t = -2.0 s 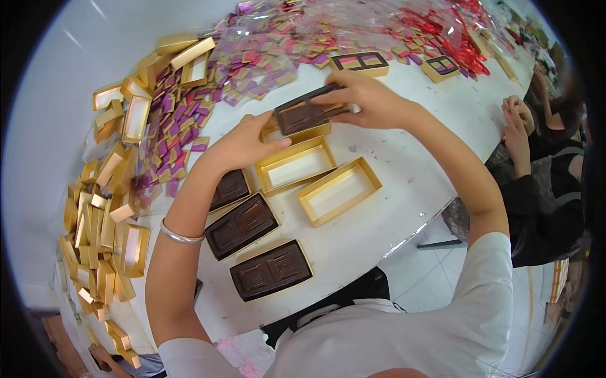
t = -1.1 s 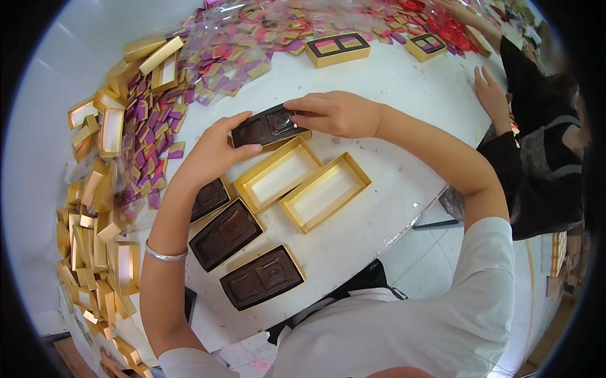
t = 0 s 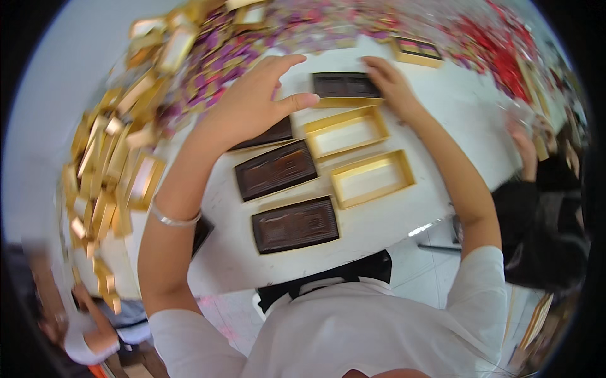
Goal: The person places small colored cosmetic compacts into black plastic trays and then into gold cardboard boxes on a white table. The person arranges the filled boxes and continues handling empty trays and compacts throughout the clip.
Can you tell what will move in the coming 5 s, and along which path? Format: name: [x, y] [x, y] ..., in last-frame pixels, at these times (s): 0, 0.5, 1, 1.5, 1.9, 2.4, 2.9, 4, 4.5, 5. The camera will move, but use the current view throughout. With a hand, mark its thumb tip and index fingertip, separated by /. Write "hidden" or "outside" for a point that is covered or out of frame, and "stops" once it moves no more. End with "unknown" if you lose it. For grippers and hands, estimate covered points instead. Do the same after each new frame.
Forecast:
dark plastic tray: hidden [183, 227] [296, 158] [365, 121] [355, 128] [357, 133] [356, 126] stops
dark plastic tray: hidden hidden hidden hidden hidden hidden hidden [173, 218] [399, 233] [381, 175]
gold cardboard box: [346, 132] [346, 132] [346, 132] [346, 132] [357, 136] [356, 140] [355, 132] stops
left hand: [310, 101]/[300, 63] [189, 252]/[184, 249] [270, 138]/[268, 150] [328, 155]/[316, 112] [324, 153]/[319, 118] [326, 153]/[321, 120] [317, 168]/[296, 112] [170, 246]/[165, 249] [375, 212]/[372, 193] [351, 208]/[345, 167]
right hand: [369, 69]/[362, 60] [386, 56]/[378, 50] [364, 161]/[336, 136] [401, 129]/[382, 98] [401, 125]/[378, 114] [394, 142]/[379, 127] [403, 173]/[391, 110] [421, 206]/[408, 183] [421, 228]/[411, 234] [408, 194]/[392, 160]

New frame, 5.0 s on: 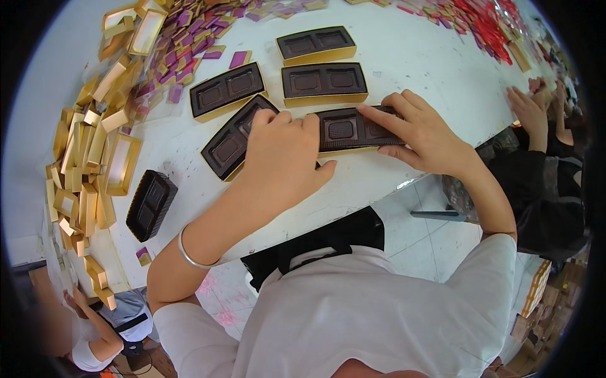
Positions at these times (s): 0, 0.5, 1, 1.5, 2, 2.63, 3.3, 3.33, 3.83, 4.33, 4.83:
dark plastic tray: [355, 129] [360, 135] [353, 137] [343, 135] stops
gold cardboard box: [357, 137] [361, 141] [355, 142] [342, 139] stops
purple and gold compact: hidden hidden hidden hidden hidden [208, 44] [202, 61] [199, 63] [220, 99] [211, 100] [199, 102]
purple and gold compact: hidden hidden hidden hidden hidden hidden [166, 99] [167, 100] [165, 99] [163, 97] [185, 88]
purple and gold compact: hidden hidden hidden hidden hidden hidden hidden hidden hidden [176, 101] [173, 121]
left hand: [326, 167]/[315, 124] [328, 165]/[315, 132] [340, 166]/[320, 135] [276, 209]/[249, 138] [156, 52]/[175, 45] [143, 67]/[172, 60] [183, 60]/[192, 75] [182, 62]/[191, 76] [203, 92]/[210, 90] [151, 53]/[200, 70] [188, 82]/[203, 82]
right hand: [388, 148]/[365, 111] [413, 143]/[389, 119] [393, 171]/[384, 119] [312, 54]/[295, 24] [199, 52]/[181, 43] [183, 34]/[180, 32] [190, 53]/[188, 45] [190, 60]/[187, 49] [220, 106]/[222, 96] [184, 102]/[162, 79] [213, 98]/[182, 69]

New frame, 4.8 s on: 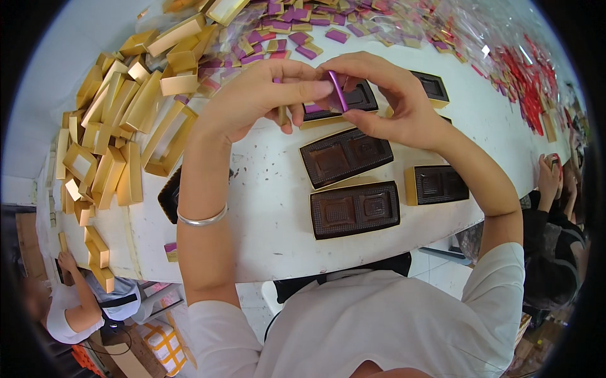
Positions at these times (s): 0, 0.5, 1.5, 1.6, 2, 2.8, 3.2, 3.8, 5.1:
purple and gold compact: [334, 92] [341, 115] [330, 162] stops
purple and gold compact: [282, 115] hidden hidden hidden [312, 118] [349, 223] [340, 220] [338, 216] [338, 214]
left hand: [327, 82]/[325, 86] [309, 109]/[308, 96] [316, 142]/[308, 142] [323, 119]/[310, 124] [301, 45]/[342, 59] [333, 254]/[332, 192] [329, 213]/[335, 174] [327, 245]/[321, 210] [252, 20]/[258, 23]
right hand: [346, 112]/[328, 65] [360, 120]/[342, 99] [342, 169]/[345, 161] [340, 166]/[341, 160] [349, 145]/[341, 110] [375, 233]/[366, 228] [366, 214]/[352, 207] [355, 227]/[348, 219] [291, 34]/[289, 19]

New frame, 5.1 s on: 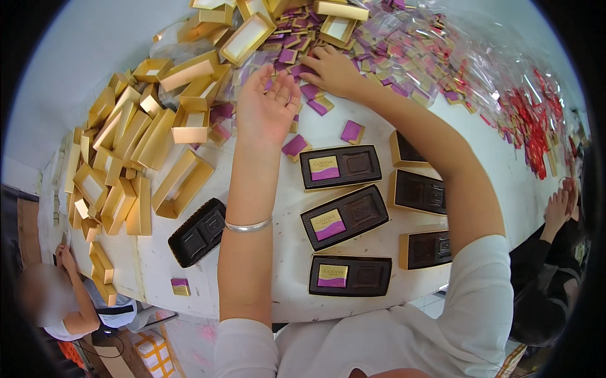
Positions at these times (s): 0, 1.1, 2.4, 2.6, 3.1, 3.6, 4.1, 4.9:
purple and gold compact: hidden [331, 100] [426, 133] [433, 132] [424, 147] [413, 145] [413, 148] [412, 150]
purple and gold compact: hidden hidden [383, 116] [386, 114] [380, 109] [363, 96] [362, 95] [376, 105]
left hand: [266, 68]/[271, 70] [312, 62]/[344, 64] [412, 124]/[398, 135] [419, 116]/[404, 133] [410, 110]/[398, 125] [398, 86]/[391, 106] [398, 84]/[393, 105] [408, 86]/[408, 117]
right hand: [304, 77]/[303, 59] [322, 57]/[306, 35] [427, 138]/[430, 108] [426, 147]/[433, 116] [425, 153]/[415, 127] [420, 152]/[409, 142] [421, 150]/[413, 143] [410, 136]/[415, 133]

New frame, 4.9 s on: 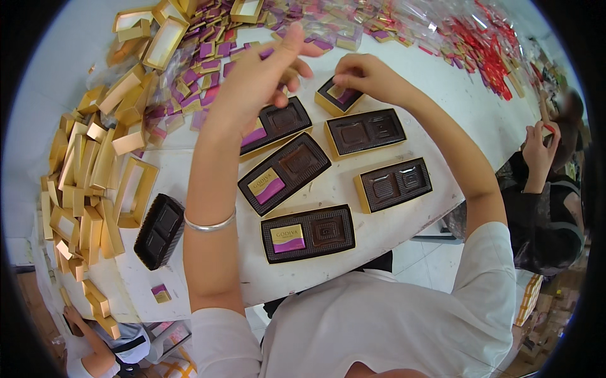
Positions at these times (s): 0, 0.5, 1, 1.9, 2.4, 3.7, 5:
dark plastic tray: [345, 88] [350, 87] [357, 85] stops
gold cardboard box: [343, 94] [349, 92] [355, 90] stops
purple and gold compact: [267, 53] [358, 88] [351, 135] stops
purple and gold compact: hidden [318, 111] [332, 111] [360, 113] [377, 189] stops
left hand: [295, 24]/[318, 57] [346, 66]/[350, 94] [337, 128]/[329, 115] [347, 51]/[385, 83] [357, 145]/[342, 92] [329, 106]/[312, 67] [346, 67]/[343, 60]
right hand: [337, 81]/[343, 78] [366, 84]/[354, 75] [363, 141]/[356, 130] [367, 138]/[365, 116] [379, 199]/[385, 197] [369, 31]/[377, 17] [389, 15]/[393, 18]

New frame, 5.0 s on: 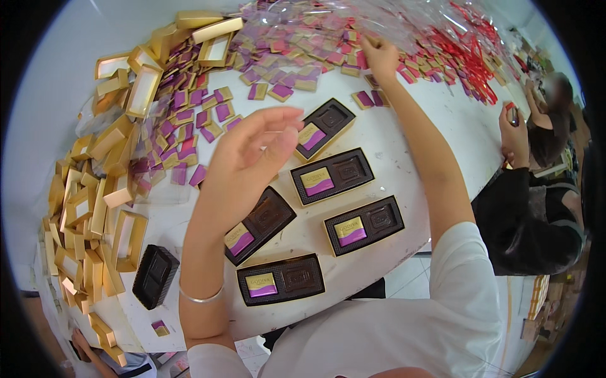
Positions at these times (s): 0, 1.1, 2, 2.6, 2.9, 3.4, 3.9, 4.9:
dark plastic tray: [322, 129] [322, 129] [320, 127] [300, 133] stops
dark plastic tray: [332, 176] [332, 176] [332, 176] [332, 176] [332, 176] [332, 176] [331, 163] [326, 160]
gold cardboard box: [324, 132] [324, 132] [322, 132] [304, 145] stops
gold cardboard box: [332, 179] [332, 179] [332, 179] [332, 179] [332, 179] [332, 179] [333, 166] [329, 164]
pink and gold compact: hidden [285, 115] [331, 122] [315, 132] stops
pink and gold compact: hidden [280, 135] [291, 158] [302, 146] [323, 139] [347, 200] [350, 195] [338, 153]
bunch of pink and gold compacts: hidden [272, 164] [274, 176] [280, 177] [290, 178] [291, 179] hidden hidden
left hand: [289, 129]/[294, 112] [266, 117]/[294, 121] [297, 140]/[302, 141] [286, 113]/[312, 130] [311, 131]/[317, 153] [317, 144]/[317, 164] [328, 186]/[321, 174] [315, 198]/[296, 173]
right hand: [357, 39]/[362, 41] [289, 108]/[283, 97] [341, 123]/[328, 118] [328, 140]/[317, 117] [336, 150]/[327, 134] [373, 179]/[366, 165] [361, 189]/[356, 175] [338, 150]/[337, 133]

